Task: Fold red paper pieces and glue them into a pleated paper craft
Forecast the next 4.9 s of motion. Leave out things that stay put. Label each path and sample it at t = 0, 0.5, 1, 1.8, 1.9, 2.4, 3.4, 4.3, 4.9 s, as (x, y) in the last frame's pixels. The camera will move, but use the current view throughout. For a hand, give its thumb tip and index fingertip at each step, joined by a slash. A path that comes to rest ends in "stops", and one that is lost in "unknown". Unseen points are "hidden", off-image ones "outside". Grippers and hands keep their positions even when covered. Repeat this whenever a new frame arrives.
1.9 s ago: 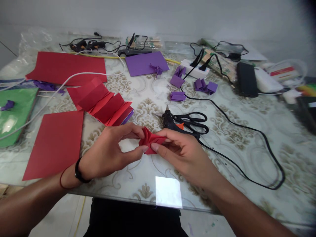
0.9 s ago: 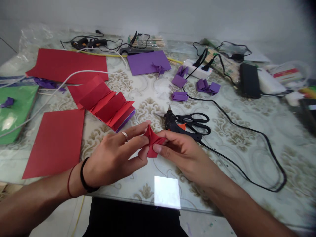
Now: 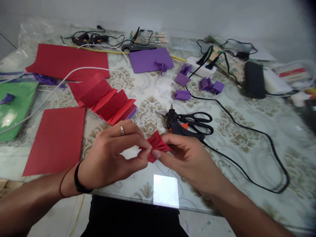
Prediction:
left hand: (148, 145)/(151, 155) (149, 147)/(153, 147) (153, 149)/(153, 147) (152, 146)/(153, 149) (151, 146)/(153, 149) (146, 148)/(150, 150) (148, 147)/(149, 143) (144, 141)/(146, 145) (146, 140)/(144, 146)
right hand: (150, 151)/(151, 156) (152, 148)/(154, 153) (152, 149)/(155, 157) (153, 153)/(154, 160) (153, 153)/(154, 160) (150, 152)/(151, 157) (151, 149)/(150, 152) (148, 144)/(150, 140) (151, 143)/(151, 133)

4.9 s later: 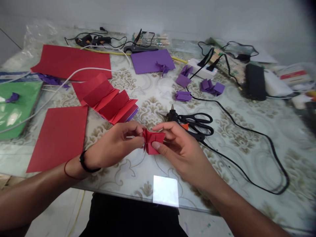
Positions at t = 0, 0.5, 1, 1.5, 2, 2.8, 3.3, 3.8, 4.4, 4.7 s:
small folded red paper piece: (153, 142) (153, 141) (153, 140) (155, 140) (151, 140) (148, 136) stops
left hand: (147, 139)/(146, 145) (147, 139)/(145, 145) (146, 139)/(145, 138) (152, 140)/(151, 131) (147, 144)/(150, 129) (150, 142)/(153, 129) (150, 142)/(154, 134) (151, 145)/(154, 130) (150, 144)/(152, 131) (147, 143)/(151, 133)
right hand: (152, 142)/(152, 132) (153, 141)/(153, 131) (155, 140)/(150, 125) (156, 140)/(148, 131) (152, 147)/(153, 140) (154, 145)/(159, 130) (158, 141)/(154, 143) (155, 142)/(154, 149) (157, 143)/(155, 150) (152, 145)/(157, 143)

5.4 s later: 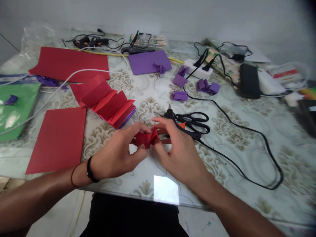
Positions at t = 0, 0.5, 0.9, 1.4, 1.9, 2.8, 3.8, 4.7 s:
small folded red paper piece: (147, 138) (146, 136) (144, 138) (142, 136) (143, 136) (142, 142) (139, 142) (140, 144)
left hand: (142, 146)/(152, 136) (134, 137)/(146, 129) (136, 135)/(144, 136) (136, 137)/(143, 134) (141, 135)/(151, 131) (138, 132)/(143, 136) (132, 139)/(138, 138) (132, 141)/(134, 144)
right hand: (157, 140)/(150, 121) (157, 137)/(151, 128) (156, 134)/(150, 134) (154, 136)/(150, 140) (157, 136)/(154, 142) (143, 148)/(144, 144) (145, 149)/(145, 148) (147, 153)/(141, 156)

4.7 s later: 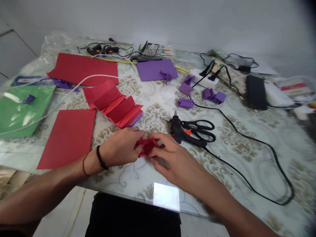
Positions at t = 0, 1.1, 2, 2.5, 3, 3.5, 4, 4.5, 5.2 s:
left hand: (138, 144)/(141, 146) (143, 147)/(146, 149) (139, 154)/(139, 158) (138, 153)/(137, 159) (138, 155)/(136, 159) (140, 155)/(137, 157) (140, 155)/(134, 158) (143, 161)/(147, 155) (139, 155)/(149, 143)
right hand: (153, 156)/(148, 159) (157, 152)/(156, 151) (153, 161)/(154, 161) (152, 160)/(155, 161) (152, 161)/(152, 162) (152, 162)/(157, 164) (152, 161)/(157, 165) (153, 162)/(153, 161) (152, 160)/(151, 145)

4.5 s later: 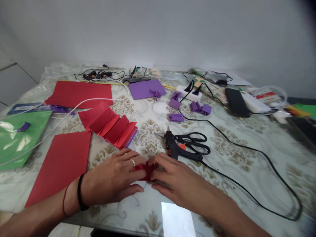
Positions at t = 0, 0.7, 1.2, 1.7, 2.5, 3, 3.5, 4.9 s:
left hand: (142, 184)/(145, 177) (137, 178)/(146, 164) (138, 175)/(144, 166) (137, 172)/(142, 168) (138, 176)/(141, 167) (141, 175)/(139, 173) (138, 172)/(142, 170) (147, 173)/(151, 157)
right hand: (152, 184)/(152, 183) (151, 182)/(148, 165) (150, 182)/(147, 168) (149, 181)/(145, 166) (148, 181)/(148, 173) (147, 176)/(147, 174) (146, 183)/(151, 178) (156, 167)/(154, 161)

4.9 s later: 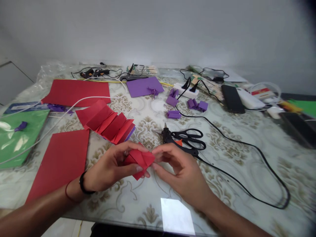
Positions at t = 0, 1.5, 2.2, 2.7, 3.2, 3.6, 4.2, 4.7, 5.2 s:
small folded red paper piece: (140, 162) (145, 168) (145, 157) (144, 159) (144, 163) (147, 164) (145, 158) stops
left hand: (144, 168)/(148, 153) (146, 166)/(141, 174) (145, 173)/(145, 167) (141, 166)/(140, 169) (142, 167)/(136, 174) (144, 169)/(139, 173) (142, 163)/(137, 171) (143, 163)/(144, 167) (142, 166)/(146, 165)
right hand: (153, 162)/(151, 157) (148, 163)/(156, 173) (153, 164)/(152, 162) (149, 166)/(148, 166) (148, 168)/(148, 171) (152, 165)/(154, 173) (172, 148)/(172, 157) (155, 160)/(154, 156) (155, 158)/(153, 155)

